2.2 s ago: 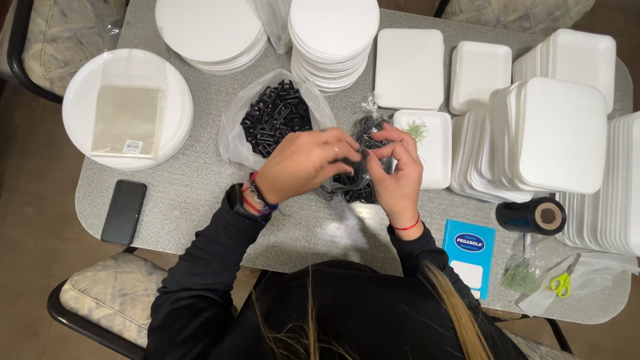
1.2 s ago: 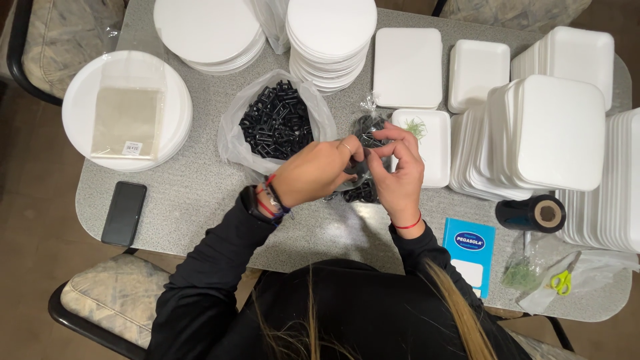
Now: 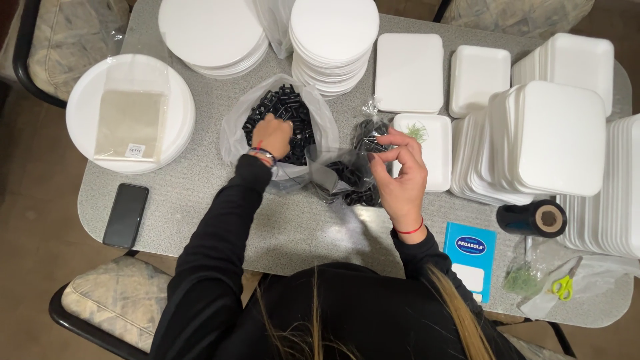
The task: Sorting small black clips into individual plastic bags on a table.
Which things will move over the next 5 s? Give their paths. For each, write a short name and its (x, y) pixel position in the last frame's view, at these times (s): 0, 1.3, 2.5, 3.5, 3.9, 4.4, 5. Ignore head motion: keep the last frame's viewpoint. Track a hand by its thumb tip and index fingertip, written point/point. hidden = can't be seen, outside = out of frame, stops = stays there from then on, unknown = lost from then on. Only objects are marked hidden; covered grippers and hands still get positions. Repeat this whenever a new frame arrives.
small clear plastic bag: (340, 170) (342, 175) (351, 179) (341, 172) stops
left hand: (282, 139)/(286, 136) (292, 139)/(297, 136) (354, 166)/(354, 160) (288, 130)/(297, 126) (299, 149)/(296, 137) (289, 150)/(294, 149) (292, 113)/(301, 108)

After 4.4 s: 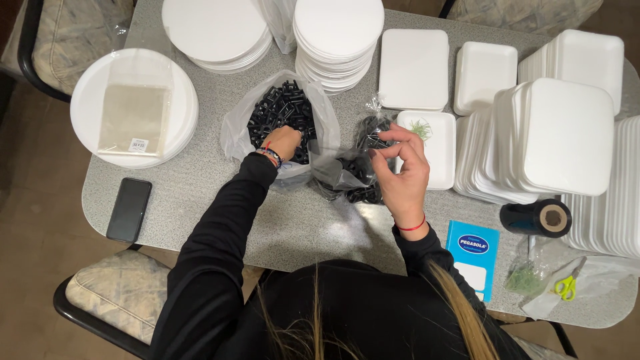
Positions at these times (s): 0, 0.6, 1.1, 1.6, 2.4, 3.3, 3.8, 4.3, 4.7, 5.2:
small clear plastic bag: (342, 167) (344, 166) (351, 172) (349, 178) (345, 171) (341, 172) stops
black plastic clip: hidden (300, 110) (348, 161) hidden hidden hidden hidden hidden hidden hidden
black plastic clip: hidden hidden hidden hidden hidden hidden (288, 121) (277, 108) (278, 113) (325, 140)
left hand: (290, 147)/(295, 145) (292, 108)/(300, 104) (344, 151)/(347, 152) (328, 155)/(347, 147) (298, 134)/(298, 134) (280, 145)/(282, 141) (278, 116)/(285, 112) (273, 110)/(281, 98) (277, 114)/(286, 100) (332, 147)/(344, 124)

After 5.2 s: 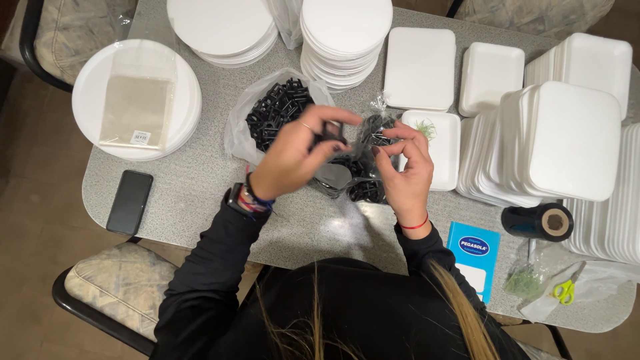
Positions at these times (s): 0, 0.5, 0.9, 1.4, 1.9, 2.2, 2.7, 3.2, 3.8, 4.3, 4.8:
small clear plastic bag: (345, 171) (362, 168) (367, 165) (366, 165) (365, 167) (367, 166) (368, 164) (363, 171) (350, 166) stops
black plastic clip: (331, 135) (361, 163) hidden hidden hidden hidden hidden hidden hidden hidden hidden
left hand: (338, 142)/(350, 119) (362, 177)/(374, 152) (367, 173)/(359, 156) (356, 173)/(354, 155) (354, 164)/(355, 149) (360, 179)/(358, 151) (370, 179)/(364, 155) (345, 188)/(341, 187) (277, 133)/(276, 127) (270, 128)/(271, 123) (281, 101)/(289, 103)

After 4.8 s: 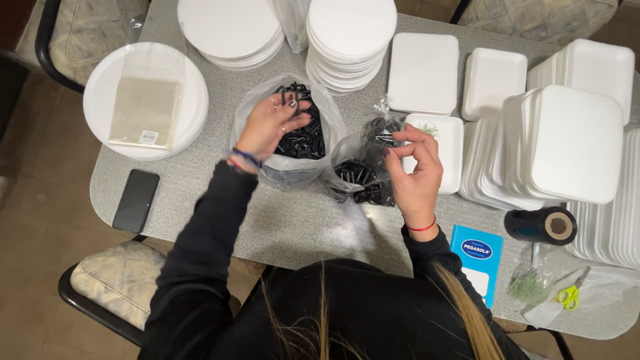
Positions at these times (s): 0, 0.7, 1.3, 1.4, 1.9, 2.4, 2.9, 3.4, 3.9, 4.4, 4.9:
small clear plastic bag: (355, 170) (366, 170) (357, 169) (356, 171) (357, 170) (358, 169) (368, 173) stops
black plastic clip: hidden hidden hidden hidden (309, 149) (307, 112) (365, 175) (366, 173) (365, 172) (374, 176) (367, 175)
left hand: (290, 102)/(298, 104) (351, 150)/(368, 128) (301, 156)/(297, 142) (298, 158)/(294, 144) (305, 165)/(305, 145) (314, 124)/(311, 103) (348, 175)/(370, 158) (350, 167)/(368, 151) (350, 163)/(369, 156) (363, 168)/(370, 158) (356, 165)/(366, 159)

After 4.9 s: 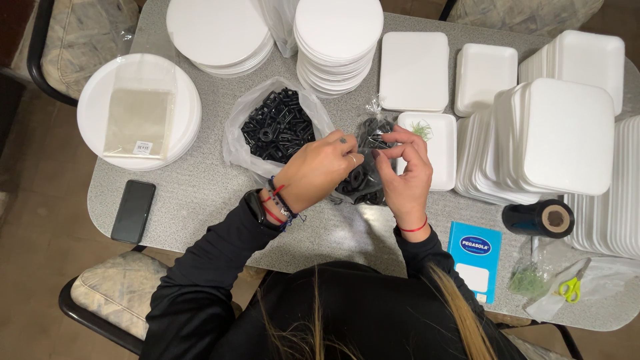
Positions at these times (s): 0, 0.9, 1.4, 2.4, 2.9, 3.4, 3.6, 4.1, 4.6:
black plastic clip: (356, 177) (356, 166) (356, 167) (371, 160) (362, 173) (357, 164) (356, 164) (408, 144) (418, 145)
left hand: (345, 168)/(355, 161) (342, 157)/(343, 144) (344, 161)/(339, 147) (352, 157)/(356, 141) (352, 160)/(359, 151) (322, 183)/(332, 179) (341, 164)/(352, 155) (359, 148)/(366, 134) (346, 159)/(349, 157)
right hand: (376, 153)/(383, 157) (371, 157)/(377, 160) (372, 157)/(377, 160) (375, 174)/(376, 139) (366, 189)/(364, 159) (366, 181)/(355, 143) (365, 179)/(365, 140) (399, 155)/(408, 132) (402, 159)/(420, 127)

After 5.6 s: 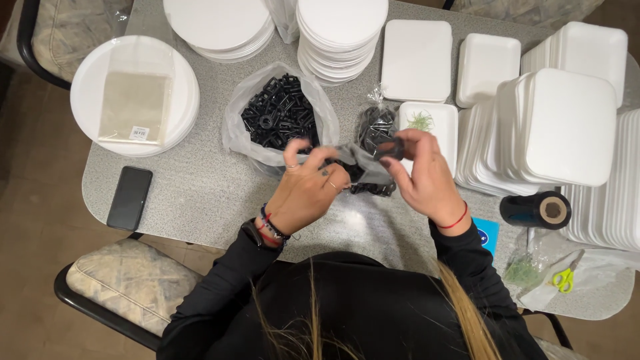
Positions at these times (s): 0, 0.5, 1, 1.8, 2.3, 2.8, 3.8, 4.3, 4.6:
small clear plastic bag: (355, 168) (348, 168) (353, 158) (354, 156) (359, 153) (359, 153) (357, 157) (361, 157) (355, 155)
black plastic clip: (390, 150) (358, 157) (350, 163) hidden hidden hidden hidden hidden hidden
left hand: (341, 185)/(345, 183) (342, 184)/(338, 180) (342, 194)/(331, 183) (319, 125)/(326, 107) (284, 116)/(274, 98) (263, 100)/(266, 96) (339, 167)/(335, 162) (328, 160)/(336, 155) (282, 116)/(286, 108)
right hand: (387, 159)/(403, 135) (356, 175)/(358, 144) (372, 165)/(379, 144) (391, 135)/(396, 126) (423, 169)/(427, 163) (411, 179)/(414, 172) (371, 165)/(366, 133) (387, 134)/(393, 134) (392, 106)/(394, 105)

